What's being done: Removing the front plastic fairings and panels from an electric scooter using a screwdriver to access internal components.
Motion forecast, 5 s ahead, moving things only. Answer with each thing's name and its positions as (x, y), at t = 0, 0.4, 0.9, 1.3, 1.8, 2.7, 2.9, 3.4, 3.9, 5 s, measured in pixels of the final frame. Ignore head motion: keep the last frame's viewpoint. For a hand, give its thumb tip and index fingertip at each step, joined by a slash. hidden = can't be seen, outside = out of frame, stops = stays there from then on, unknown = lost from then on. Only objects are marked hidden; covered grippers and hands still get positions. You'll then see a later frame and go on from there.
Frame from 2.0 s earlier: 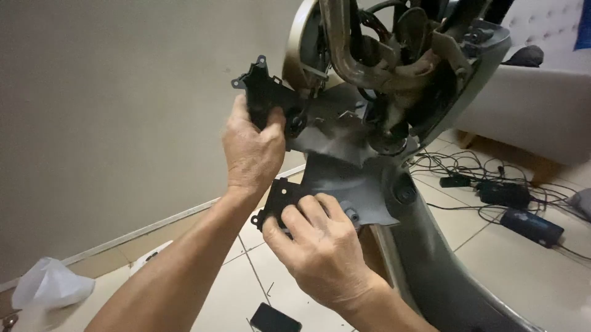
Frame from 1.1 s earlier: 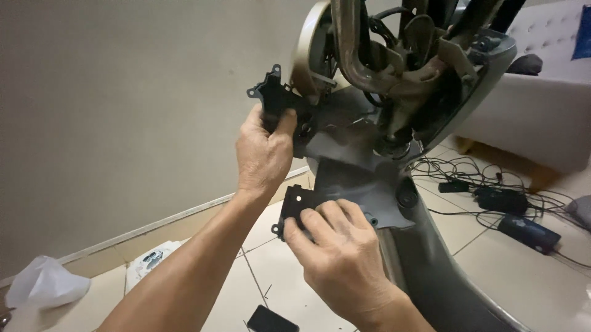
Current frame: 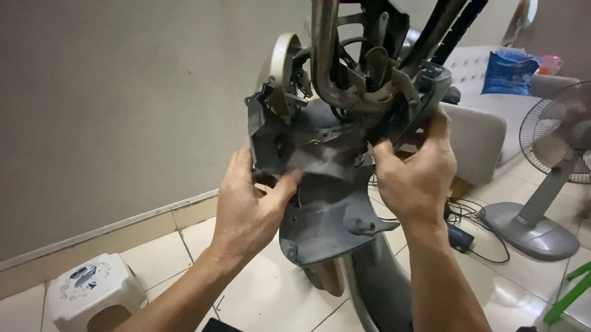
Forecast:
grey fairing with red turn signal: (417, 106) (421, 111) (422, 106) (425, 109) (416, 109) (386, 41) stops
chrome scooter handlebar: (360, 100) (360, 100) (360, 100) (360, 100) (360, 100) (360, 100) (351, 159) (371, 134) (369, 179) (386, 88)
left hand: (296, 173)/(283, 153) (279, 192)/(268, 160) (258, 217)/(249, 195) (249, 237)/(248, 222) (247, 240)/(246, 227) (208, 63)/(268, 81) (148, 247)/(180, 219) (99, 222)/(118, 253) outside outside/(308, 13)
right hand: (382, 139)/(415, 109) (386, 142)/(409, 119) (382, 142)/(415, 83) (393, 152)/(396, 158) (385, 147)/(378, 150) (419, 1)/outside outside/(370, 15) (372, 21)/(373, 21) (362, 31)/(366, 46) (355, 41)/(360, 51)

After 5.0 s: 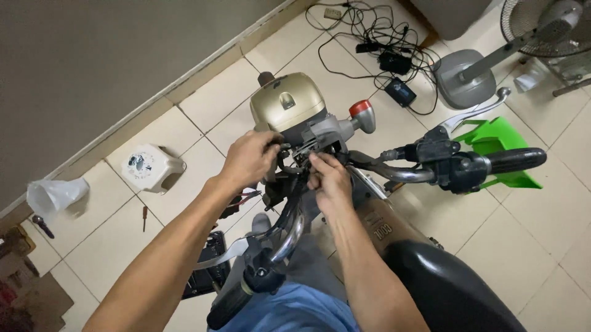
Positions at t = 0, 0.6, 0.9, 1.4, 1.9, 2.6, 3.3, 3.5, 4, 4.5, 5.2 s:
grey fairing with red turn signal: (332, 131) (327, 134) (322, 133) (330, 135) (327, 136) (320, 135) (322, 134) (321, 135) (321, 138) stops
left hand: (277, 148)/(280, 143) (275, 163)/(254, 138) (277, 149)/(281, 145) (300, 152)/(298, 151) (296, 151)/(302, 155) (289, 153)/(294, 152) (293, 155)/(296, 152) (286, 150)/(292, 152) (288, 156)/(286, 157) (300, 162)/(303, 155) (299, 161)/(304, 153)
right hand: (310, 156)/(313, 155) (309, 154)/(311, 155) (308, 167)/(311, 158) (305, 171)/(313, 161) (315, 193)/(311, 174) (321, 186)/(315, 179) (305, 169)/(310, 160) (301, 165)/(306, 159) (301, 167)/(304, 164) (309, 167)/(308, 168) (315, 166)/(313, 167)

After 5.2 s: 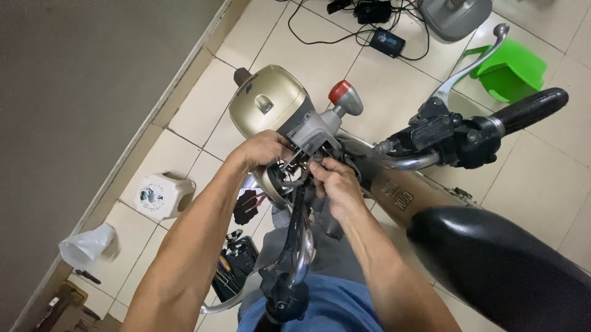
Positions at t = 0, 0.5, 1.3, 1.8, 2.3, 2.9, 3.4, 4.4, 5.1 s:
left hand: (295, 161)/(299, 150) (294, 159)/(292, 145) (296, 158)/(295, 147) (293, 157)/(284, 140) (294, 160)/(301, 152) (293, 154)/(299, 150) (295, 147)/(299, 144) (296, 150)/(300, 147) (295, 154)/(300, 150)
right hand: (313, 164)/(311, 164) (314, 161)/(313, 168) (305, 160)/(308, 162) (304, 159)/(306, 154) (307, 161)/(311, 157) (297, 164)/(305, 163) (302, 160)/(308, 157) stops

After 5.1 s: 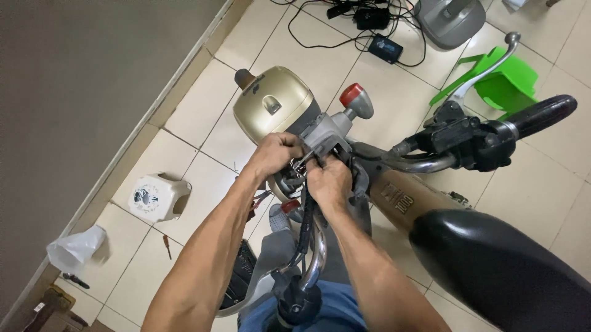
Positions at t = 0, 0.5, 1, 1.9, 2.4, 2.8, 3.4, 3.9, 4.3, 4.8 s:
right hand: (312, 162)/(314, 164) (309, 164)/(314, 161) (306, 162)/(314, 160) (308, 161)/(314, 162) (311, 160)/(315, 165) (310, 164)/(315, 164) (313, 161)/(317, 159) (319, 161)/(317, 159) (321, 164)/(318, 162) (324, 163)/(321, 166)

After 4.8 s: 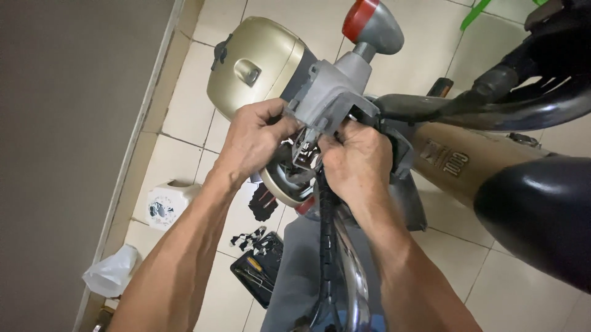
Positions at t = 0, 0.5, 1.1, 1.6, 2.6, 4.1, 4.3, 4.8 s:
left hand: (297, 126)/(299, 129) (302, 137)/(300, 129) (300, 140)/(301, 129) (304, 141)/(307, 125) (287, 144)/(292, 149) (304, 140)/(309, 137) (301, 137)/(303, 137) (299, 137)/(305, 138)
right hand: (331, 137)/(327, 142) (331, 134)/(325, 143) (329, 138)/(326, 145) (322, 146)/(324, 150) (322, 146)/(322, 148) (318, 142)/(322, 149) (324, 147)/(323, 148) (327, 147)/(322, 149)

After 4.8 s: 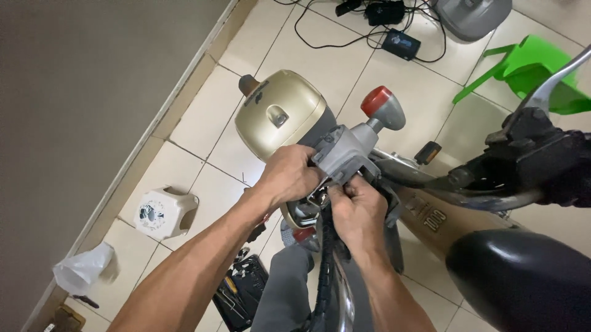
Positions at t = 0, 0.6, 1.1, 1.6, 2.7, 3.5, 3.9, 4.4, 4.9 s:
left hand: (318, 178)/(322, 180) (310, 173)/(318, 172) (310, 169)/(309, 170) (310, 172)/(311, 178) (318, 172)/(325, 162) (320, 170)/(317, 175) (326, 172)/(321, 173) stops
right hand: (337, 189)/(332, 190) (333, 183)/(334, 189) (335, 182)/(335, 183) (334, 185)/(334, 182) (337, 181)/(333, 189) (343, 189)/(345, 188) (338, 190)/(338, 193) (338, 179)/(342, 187) (337, 184)/(343, 183)

